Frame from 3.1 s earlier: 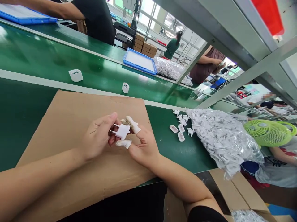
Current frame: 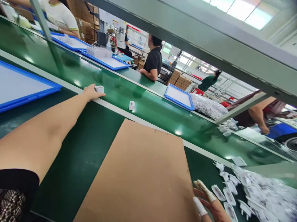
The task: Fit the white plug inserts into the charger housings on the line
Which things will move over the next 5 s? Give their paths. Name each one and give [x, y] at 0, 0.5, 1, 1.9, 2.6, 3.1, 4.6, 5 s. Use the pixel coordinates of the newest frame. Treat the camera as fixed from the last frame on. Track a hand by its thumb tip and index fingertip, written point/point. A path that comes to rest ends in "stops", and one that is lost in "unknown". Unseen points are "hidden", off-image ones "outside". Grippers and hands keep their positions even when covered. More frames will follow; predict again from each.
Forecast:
white charger housing: [99, 90] [128, 100] [164, 124] [162, 146] stops
white charger housing: [132, 106] [131, 108] [163, 133] [170, 170] [171, 176] [171, 175] [175, 177] [174, 178]
white two-pin plug insert: hidden hidden hidden [201, 180] [180, 178] [179, 176] [177, 178] [178, 180]
left hand: [104, 94]/[97, 89] [140, 110]/[130, 105] [174, 142]/[165, 131] [181, 186]/[174, 169] [182, 186]/[175, 177] [183, 187]/[175, 179] [177, 189]/[174, 173] [178, 192]/[173, 180]

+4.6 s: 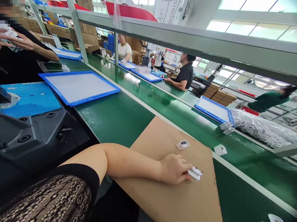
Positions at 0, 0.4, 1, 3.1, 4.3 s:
white charger housing: [194, 176] [193, 174] [196, 178] [200, 175] [200, 175]
white charger housing: [220, 150] [220, 150] [220, 150] [225, 179] [197, 181]
white two-pin plug insert: [196, 172] [196, 171] [201, 176] [207, 174] [207, 174]
white two-pin plug insert: hidden hidden hidden outside [209, 178]
left hand: [194, 182]/[193, 170] [194, 184]/[191, 173] [140, 106]/[137, 103] [202, 175]/[195, 166] [198, 193]/[193, 190]

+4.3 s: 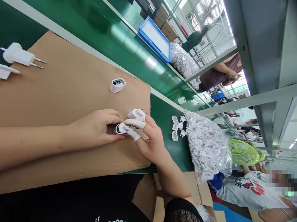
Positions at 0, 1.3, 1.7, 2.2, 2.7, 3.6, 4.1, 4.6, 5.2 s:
white charger housing: [117, 85] [117, 85] [117, 85] [106, 93] [110, 122] [108, 126] [108, 125] [104, 110] [97, 19]
white charger housing: [120, 129] hidden [90, 19] outside stops
white two-pin plug insert: [124, 128] hidden outside outside outside outside outside outside hidden
white two-pin plug insert: hidden [175, 129] [185, 123] [170, 111] [136, 130] [103, 124] [105, 125] [102, 106] [98, 14]
right hand: [131, 130]/[123, 122] [174, 132]/[173, 127] [181, 123]/[179, 118] [163, 109]/[157, 99] [132, 128]/[134, 114] [122, 126]/[109, 122] [120, 127]/[111, 122] [162, 127]/[164, 117] [175, 126]/[177, 123]

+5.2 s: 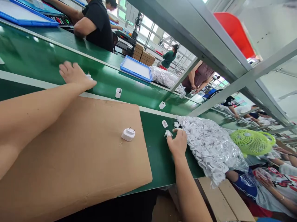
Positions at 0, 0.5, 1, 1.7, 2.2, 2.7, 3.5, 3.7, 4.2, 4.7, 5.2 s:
white charger housing: [88, 79] [84, 83] [84, 83] hidden hidden hidden hidden hidden hidden hidden hidden
white charger housing: [118, 93] [118, 90] [121, 163] [124, 159] [126, 158] [114, 119] [87, 81] stops
white charger housing: [162, 105] [162, 105] [162, 105] [162, 105] [162, 105] [162, 105] [127, 96] [127, 93] [112, 150] [117, 152] [117, 152]
white two-pin plug insert: [168, 133] [163, 134] [154, 145] [132, 156] [132, 156] [113, 113] [87, 76] stops
white two-pin plug insert: [165, 124] [165, 124] [165, 124] [165, 124] [165, 124] [165, 124] [162, 126] [165, 125] [158, 134] [125, 151] [115, 152]
left hand: [103, 84]/[88, 74] [124, 90]/[115, 85] [119, 168]/[129, 158] [122, 164]/[124, 162] [121, 164]/[125, 163] [120, 128]/[116, 119] [127, 99]/[131, 96] [131, 96]/[127, 92] [121, 157]/[117, 148] [116, 157]/[116, 153] [114, 157]/[115, 157]
right hand: [170, 135]/[172, 131] [166, 133]/[167, 126] [160, 149]/[156, 147] [130, 159]/[122, 156] [131, 157]/[125, 160] [160, 127]/[162, 121] [161, 124]/[161, 120] [163, 127]/[163, 119] [159, 136]/[163, 130] [126, 156]/[124, 144] [121, 151]/[116, 150]

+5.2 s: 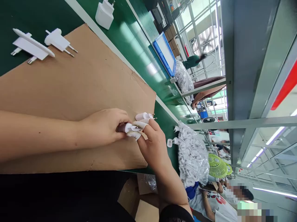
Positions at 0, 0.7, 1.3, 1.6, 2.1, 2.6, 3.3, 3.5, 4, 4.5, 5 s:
white charger housing: [127, 128] [128, 128] [127, 126] [129, 132] [135, 27] outside stops
white two-pin plug insert: [131, 128] [132, 128] [131, 126] [133, 133] [140, 20] outside stops
white two-pin plug insert: [58, 40] [58, 40] [58, 40] [58, 40] [58, 40] [58, 40] [91, 42] [126, 85] [119, 93] [118, 97] [141, 96]
white two-pin plug insert: [32, 47] [32, 47] [32, 47] [32, 47] [32, 47] [32, 47] [71, 51] [112, 96] [108, 100] [106, 102] [100, 101]
left hand: [128, 133]/[126, 132] [128, 133]/[123, 132] [127, 132]/[127, 130] [123, 133]/[125, 131] [124, 43]/[120, 35] [94, 43]/[78, 7] [103, 34]/[96, 59] [135, 75]/[130, 93] [129, 82]/[128, 100] [127, 85]/[128, 103] [116, 80]/[125, 97]
right hand: [137, 131]/[132, 127] [141, 131]/[137, 136] [141, 131]/[140, 136] [136, 131]/[138, 136] [120, 137]/[116, 142] [120, 138]/[117, 141] [120, 138]/[116, 140] [119, 137]/[116, 137] [118, 135]/[113, 134] stops

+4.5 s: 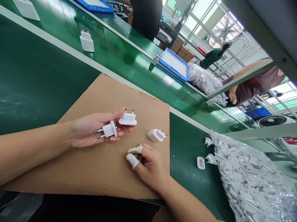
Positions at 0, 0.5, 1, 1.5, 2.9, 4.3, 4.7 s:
white two-pin plug insert: [128, 119] [152, 111] [152, 111] [152, 111] [152, 111] [152, 111] [155, 110]
white two-pin plug insert: [110, 129] [110, 127] [115, 121] [126, 120] [114, 121] [130, 155] [128, 152]
left hand: [127, 109]/[132, 124] [122, 106]/[132, 119] [115, 115]/[128, 109] [104, 89]/[131, 110] [110, 100]/[135, 114] [136, 122]/[136, 122] [158, 113]/[154, 109]
right hand: [130, 156]/[127, 155] [130, 156]/[127, 154] [129, 157]/[127, 154] [129, 157]/[127, 153] [129, 156]/[127, 154] [125, 160]/[128, 154] [127, 157]/[133, 157]

